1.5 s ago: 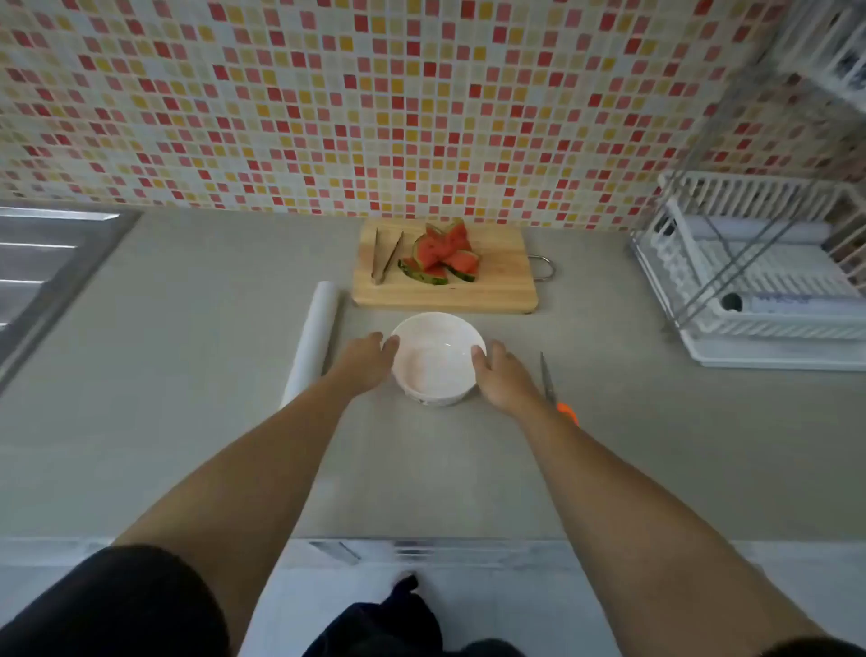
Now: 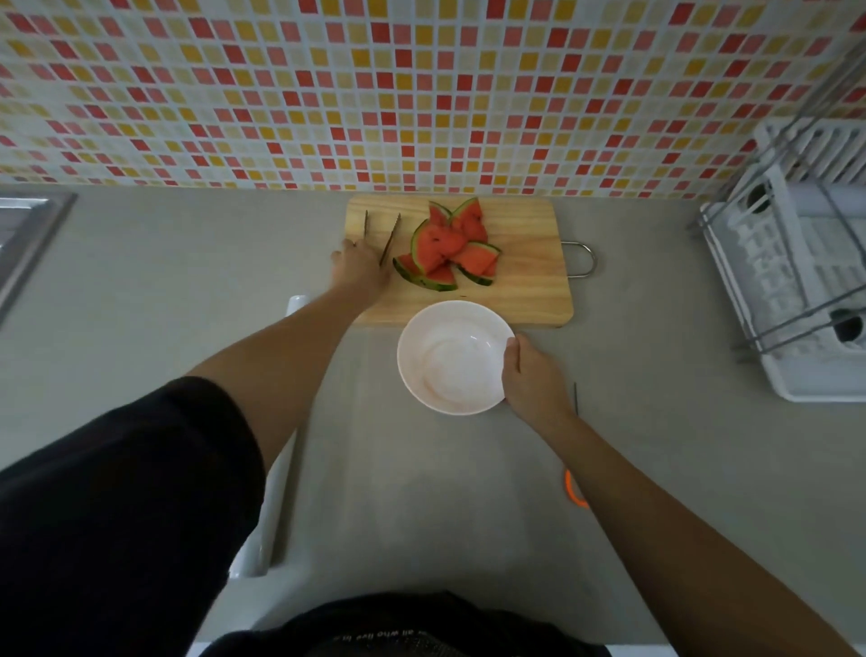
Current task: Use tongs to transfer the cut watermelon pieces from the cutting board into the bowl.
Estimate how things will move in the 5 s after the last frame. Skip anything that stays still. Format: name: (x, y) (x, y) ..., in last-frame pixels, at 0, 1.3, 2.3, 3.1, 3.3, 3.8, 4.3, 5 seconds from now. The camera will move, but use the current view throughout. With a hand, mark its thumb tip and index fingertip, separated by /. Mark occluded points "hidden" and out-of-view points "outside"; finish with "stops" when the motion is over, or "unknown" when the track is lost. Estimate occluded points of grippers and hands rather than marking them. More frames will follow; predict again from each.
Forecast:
metal tongs: (379, 241) (389, 264) (358, 284) (396, 269) (376, 262) (436, 332) (418, 263) (401, 286)
watermelon slice: (434, 244) (440, 237) (432, 371) stops
watermelon slice: (425, 275) (425, 275) (425, 275) (436, 265) (421, 259) (467, 366) (470, 351) (470, 351)
watermelon slice: (475, 256) (475, 256) (475, 256) (475, 256) (475, 256) (475, 256) (480, 257) (469, 297)
left hand: (378, 256)/(358, 255) (374, 270)/(380, 283) (350, 276)/(334, 294) (380, 280)/(380, 291) (345, 271)/(353, 279) (417, 307)/(414, 313) (400, 263)/(393, 278) (369, 291)/(370, 308)
right hand: (514, 338)/(503, 350) (516, 338)/(502, 358) (516, 337)/(508, 367) stops

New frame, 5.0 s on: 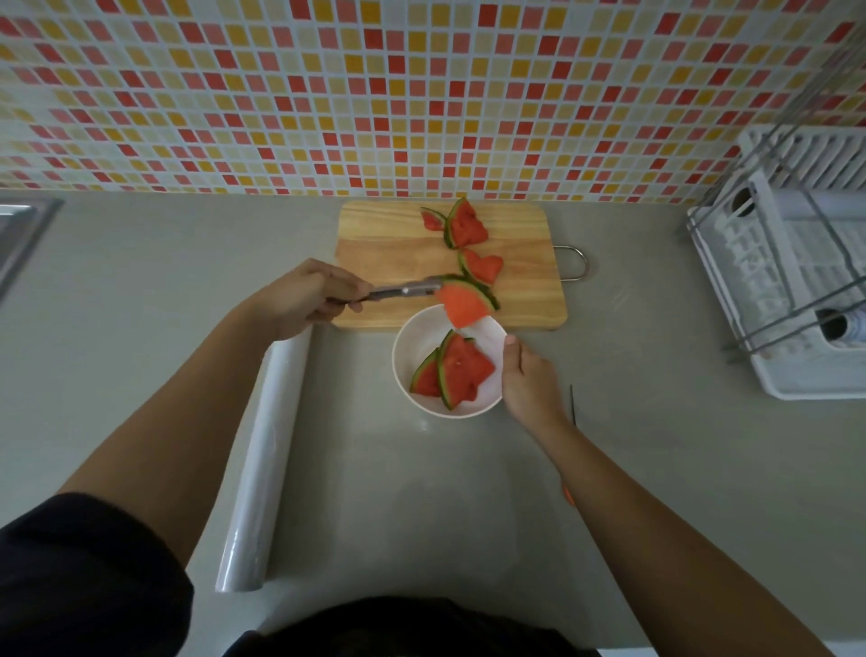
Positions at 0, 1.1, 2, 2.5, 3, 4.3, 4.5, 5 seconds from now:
metal tongs: (398, 290) (430, 243) (377, 331) (408, 309) (411, 333) (427, 257) (463, 261) (441, 267)
watermelon slice: (464, 301) (461, 381) stops
watermelon slice: (464, 225) (467, 222) (442, 338) (430, 342) stops
notched watermelon slice: (480, 267) (480, 267) (480, 267) (480, 267) (480, 267) (480, 267) (498, 253) (491, 250)
left hand: (365, 296)/(366, 313) (416, 248)/(412, 257) (359, 317)/(342, 333) (383, 294)/(380, 305) (403, 322)/(403, 332) (408, 253)/(405, 262) (457, 263)/(450, 250) (425, 263)/(418, 271)

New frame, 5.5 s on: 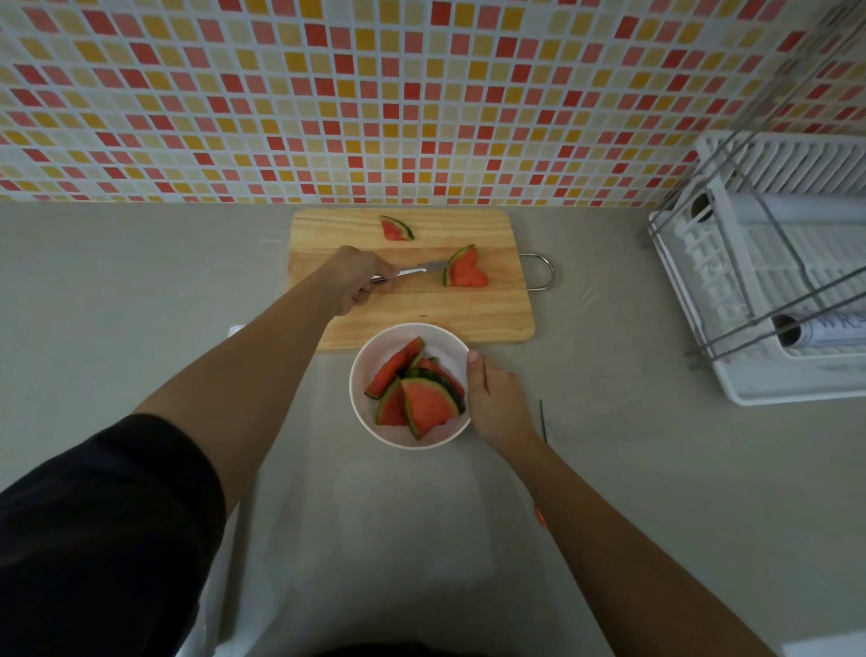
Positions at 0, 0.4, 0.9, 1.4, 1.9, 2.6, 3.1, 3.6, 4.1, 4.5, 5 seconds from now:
metal tongs: (409, 272) (435, 262) (396, 240) (414, 231) (396, 226) (405, 343) (354, 244) (365, 246) (395, 241) (391, 267) (366, 275)
notched watermelon slice: (464, 268) (464, 268) (421, 244) (421, 248) (436, 240) (438, 379) (434, 396) stops
small watermelon piece: (395, 229) (395, 229) (395, 229) (395, 229) (395, 229) (395, 229) (395, 229) (403, 240) (408, 242) (419, 275) (389, 285)
left hand: (394, 278)/(390, 284) (425, 271)/(426, 248) (385, 239)/(378, 233) (399, 224)/(387, 233) (378, 232)/(378, 228) (396, 338)/(398, 338) (342, 243)/(334, 254) (352, 244)/(347, 236) (387, 246)/(375, 253) (358, 260)/(363, 266) (338, 271)/(345, 276)

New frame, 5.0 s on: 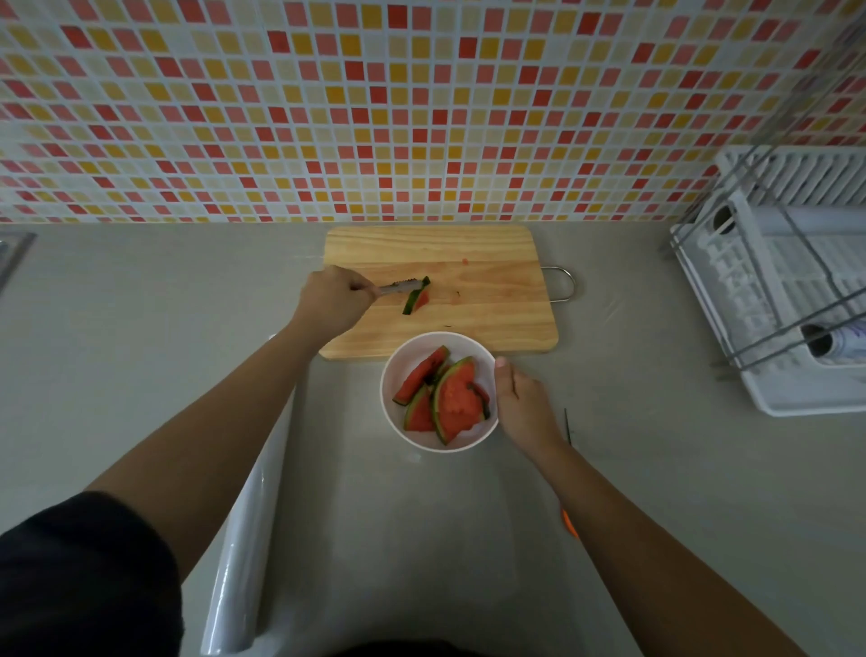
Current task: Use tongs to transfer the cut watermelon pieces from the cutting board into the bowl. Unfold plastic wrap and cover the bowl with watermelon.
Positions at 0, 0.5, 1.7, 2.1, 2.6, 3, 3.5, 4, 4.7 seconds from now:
white bowl: (441, 392) (441, 392) (442, 392) (440, 394) (442, 392) (441, 392) (434, 459) (436, 464) (443, 518)
metal tongs: (394, 287) (391, 305) (376, 390) (371, 297) (366, 267) (356, 282) stops
roll of plastic wrap: (257, 488) (257, 488) (257, 488) (257, 488) (257, 488) (257, 488) (257, 488) (253, 488) (279, 465)
small watermelon piece: (417, 297) (419, 310) (431, 393) (438, 391) stops
left hand: (370, 283)/(375, 288) (365, 308)/(368, 314) (356, 386)/(371, 380) (351, 306)/(355, 312) (358, 293)/(351, 290) (364, 293)/(358, 301) (371, 412)/(388, 436) (231, 442)/(240, 441) (280, 375)/(306, 377)
right hand: (500, 360)/(492, 397) (501, 359)/(497, 398) (501, 357)/(484, 386) (500, 358)/(489, 388) (501, 361)/(493, 396) (499, 358)/(491, 395) (496, 405)/(485, 430) (502, 412)/(489, 437) (479, 373)/(466, 354)

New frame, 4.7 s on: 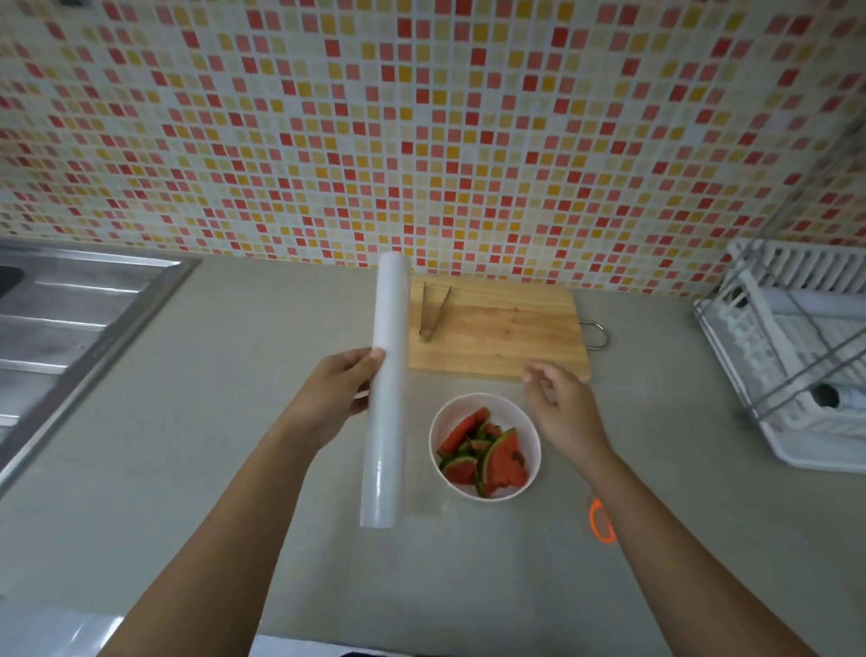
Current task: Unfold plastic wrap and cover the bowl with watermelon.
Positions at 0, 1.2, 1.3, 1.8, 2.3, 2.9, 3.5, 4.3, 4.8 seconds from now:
roll of plastic wrap: (387, 389) (521, 333) (517, 325) (510, 327) (510, 315) (506, 309) (512, 287) (513, 253) (499, 237)
left hand: (385, 345)/(399, 353) (517, 317)/(520, 287) (510, 314)/(518, 285) (490, 299)/(528, 303) (498, 285)/(516, 304) (495, 271)/(519, 294) (502, 250)/(517, 275) (499, 216)/(516, 249) (483, 203)/(498, 242)
right hand: (525, 367)/(516, 356) (580, 165)/(580, 161) (579, 161)/(573, 161) (593, 162)/(584, 163) (597, 173)/(618, 163) (536, 266)/(537, 267) (539, 289)/(536, 301) (521, 331)/(518, 344) (522, 353)/(521, 355)

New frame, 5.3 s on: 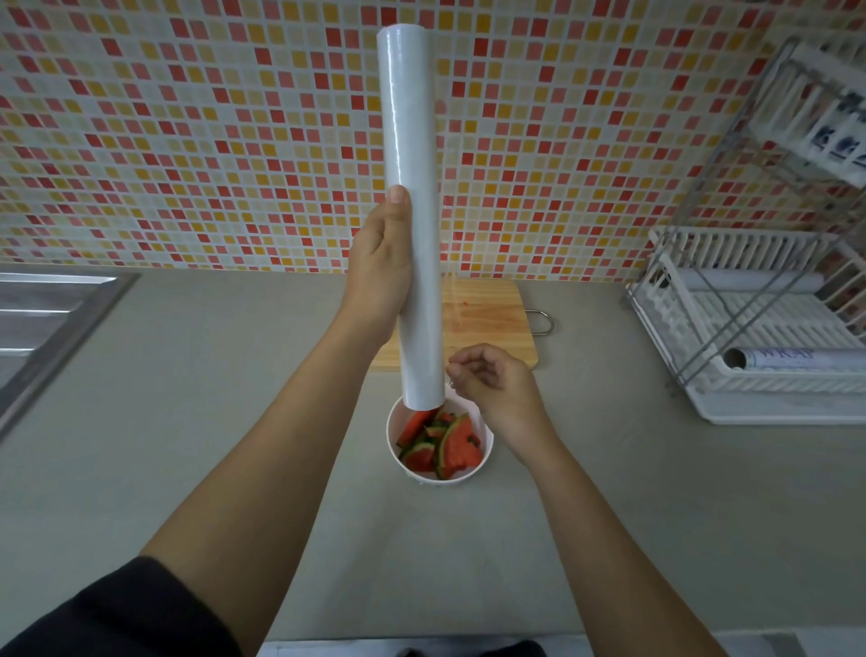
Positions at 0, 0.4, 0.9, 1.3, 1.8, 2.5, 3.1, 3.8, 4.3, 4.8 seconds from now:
roll of plastic wrap: (415, 219) (435, 282) (437, 340) (432, 360) (433, 363) (447, 401) (450, 382) (464, 401) (468, 408) (466, 416)
left hand: (399, 192)/(428, 224) (422, 230)/(428, 258) (460, 288)/(443, 303) (447, 306)/(440, 310) (448, 318)/(436, 313) (472, 364)/(438, 374) (463, 344)/(448, 365) (479, 365)/(455, 376) (486, 369)/(455, 380) (482, 371)/(457, 387)
right hand: (447, 368)/(450, 363) (504, 276)/(467, 298) (475, 297)/(466, 322) (486, 301)/(463, 325) (505, 249)/(492, 260) (502, 373)/(492, 385) (497, 382)/(490, 420) (503, 434)/(487, 449) (501, 299)/(489, 316) (507, 338)/(485, 375)

